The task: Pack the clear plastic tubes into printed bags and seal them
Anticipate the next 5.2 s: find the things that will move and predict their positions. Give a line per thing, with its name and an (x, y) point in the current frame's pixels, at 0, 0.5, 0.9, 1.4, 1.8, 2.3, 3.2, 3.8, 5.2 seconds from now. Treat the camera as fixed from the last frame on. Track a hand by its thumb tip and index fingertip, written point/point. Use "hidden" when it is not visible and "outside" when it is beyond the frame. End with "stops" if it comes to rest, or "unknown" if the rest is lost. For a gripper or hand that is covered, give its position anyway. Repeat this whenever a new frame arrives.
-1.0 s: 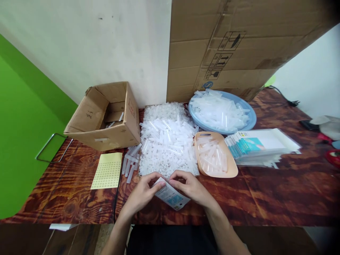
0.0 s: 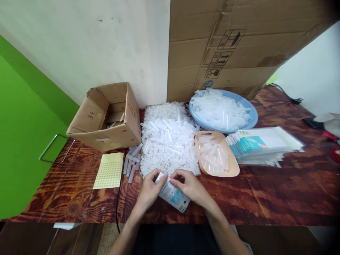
printed teal and white bag: (173, 194) (177, 198) (188, 186) (176, 191) (176, 193) (171, 187) (169, 186) (169, 193) (286, 253)
left hand: (167, 174)/(165, 181) (170, 188)/(171, 183) (155, 182)/(159, 168) (169, 178)/(166, 178) (166, 178)/(163, 179) (164, 178)/(162, 179) (162, 174)/(163, 178) (163, 176)/(164, 182) (166, 170)/(174, 177)
right hand: (170, 179)/(171, 183) (171, 180)/(174, 183) (187, 161)/(189, 167) (172, 171)/(177, 177) (184, 163)/(183, 169) (175, 171)/(174, 173) (172, 175)/(170, 176) (169, 182)/(168, 187) (290, 211)/(285, 202)

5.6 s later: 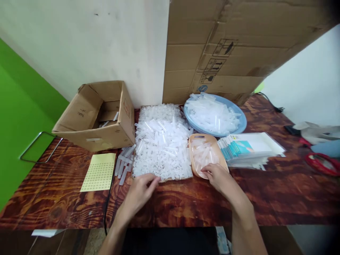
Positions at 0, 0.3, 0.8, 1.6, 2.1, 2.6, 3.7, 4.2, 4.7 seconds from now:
clear plastic tube: hidden hidden (212, 166) (165, 191) (202, 175) (222, 166) hidden outside (253, 185)
left hand: (159, 179)/(162, 185) (161, 189)/(166, 188) (157, 189)/(154, 183) (136, 199)/(140, 194) (148, 192)/(148, 188) (142, 187)/(138, 184) unknown
right hand: (206, 172)/(202, 174) (207, 175)/(207, 179) (210, 167)/(206, 167) (163, 193)/(156, 191) (196, 175)/(192, 169) (221, 160)/(216, 154) unknown

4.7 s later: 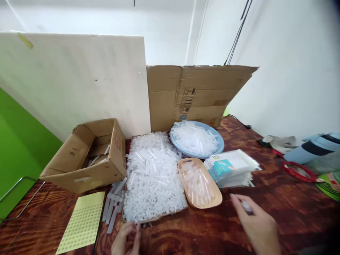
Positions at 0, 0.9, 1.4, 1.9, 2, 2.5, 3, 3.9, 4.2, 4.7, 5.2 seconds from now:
printed teal and white bag: hidden (226, 162) (175, 180) (139, 219) (140, 224) (140, 235) (151, 249) outside stops
clear plastic tube: (246, 206) (216, 176) (185, 215) (170, 197) (172, 199) (160, 208) (161, 224) outside stops
clear plastic tube: hidden hidden hidden hidden hidden hidden hidden (176, 166) (165, 214) (166, 225) (166, 225)
left hand: (140, 224)/(140, 229) (154, 201)/(158, 196) (146, 188)/(159, 190) (132, 217)/(133, 225) (134, 222)/(133, 234) (134, 216)/(135, 231) (146, 238)/(149, 239) (148, 226)/(149, 228) (147, 229)/(150, 228) (152, 227)/(155, 229) (153, 227)/(156, 230)
right hand: (234, 199)/(234, 199) (214, 170)/(217, 165) (181, 196)/(177, 195) (163, 195)/(163, 192) (163, 196)/(165, 194) (156, 205)/(154, 209) (180, 169)/(176, 171) (172, 168)/(172, 166) (164, 215)/(160, 215) (161, 224)/(162, 227) (163, 224)/(165, 229)

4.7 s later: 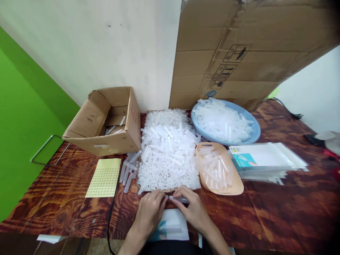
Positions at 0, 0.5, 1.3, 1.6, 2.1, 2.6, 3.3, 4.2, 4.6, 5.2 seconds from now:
printed teal and white bag: (169, 225) (169, 225) (169, 225) (169, 225) (169, 225) (169, 225) (169, 225) (169, 225) (171, 225) (167, 218)
clear plastic tube: (173, 229) (173, 229) (173, 229) (173, 229) (173, 229) (173, 229) (173, 229) (173, 229) (172, 225) (171, 218)
clear plastic tube: (179, 200) (181, 202) (184, 181) (191, 174) (189, 173) (183, 169) (177, 179) (177, 186) (209, 179) (196, 182)
left hand: (164, 197)/(166, 199) (168, 200)/(171, 204) (172, 177)/(175, 179) (153, 152)/(155, 155) (153, 151)/(156, 149) (157, 163)/(163, 158) (163, 173)/(164, 181) (165, 186)/(167, 187) (166, 220)/(164, 207) (164, 216)/(163, 208)
right hand: (174, 198)/(175, 201) (178, 201)/(180, 205) (180, 180)/(182, 182) (183, 171)/(183, 173) (182, 168)/(182, 169) (176, 167)/(173, 168) (171, 178)/(170, 178) (172, 181)/(176, 185) (205, 182)/(204, 180) (196, 187)/(202, 179)

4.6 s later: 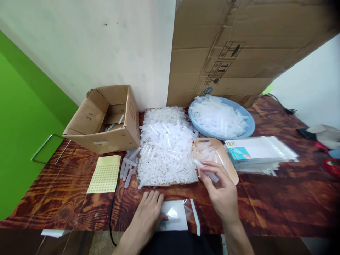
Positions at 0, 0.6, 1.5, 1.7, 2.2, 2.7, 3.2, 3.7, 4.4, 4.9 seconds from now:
printed teal and white bag: (170, 215) (166, 208) (170, 182) (171, 191) (166, 171) (169, 203) (167, 203) (170, 198) (161, 174) (167, 161)
clear plastic tube: (171, 214) (170, 208) hidden hidden hidden hidden hidden hidden hidden hidden
clear plastic tube: (205, 170) (193, 174) hidden hidden hidden hidden hidden hidden hidden hidden
left hand: (165, 212)/(164, 199) (163, 206)/(162, 199) (160, 179)/(164, 177) (164, 180)/(167, 181) (166, 188)/(169, 176) (166, 176)/(171, 173) (157, 164)/(157, 171) (104, 110)/(104, 102) (156, 172)/(160, 164) (158, 172)/(157, 171)
right hand: (201, 173)/(201, 172) (193, 178)/(199, 171) (187, 175)/(188, 168) (182, 179)/(183, 174) (182, 171)/(178, 164) (170, 176)/(169, 185) (169, 184)/(163, 187) (178, 174)/(171, 175) (179, 172)/(176, 163) (181, 172)/(179, 172)

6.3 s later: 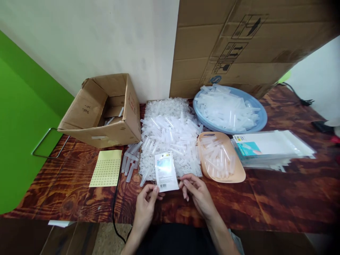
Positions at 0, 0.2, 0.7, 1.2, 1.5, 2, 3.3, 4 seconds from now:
printed teal and white bag: (166, 171) (164, 170) (164, 172) (164, 174) (165, 176) (165, 180) hidden hidden
left hand: (159, 187)/(160, 191) (158, 186)/(158, 190) (158, 188)/(159, 192) (158, 187)/(158, 195) (156, 186)/(159, 198) (162, 192)/(160, 195) (145, 184)/(144, 188) (155, 188)/(155, 184)
right hand: (185, 180)/(181, 181) (183, 189)/(181, 184) (174, 182)/(177, 189) (174, 182)/(178, 192) (176, 181)/(177, 192) (180, 185)/(181, 195) unknown

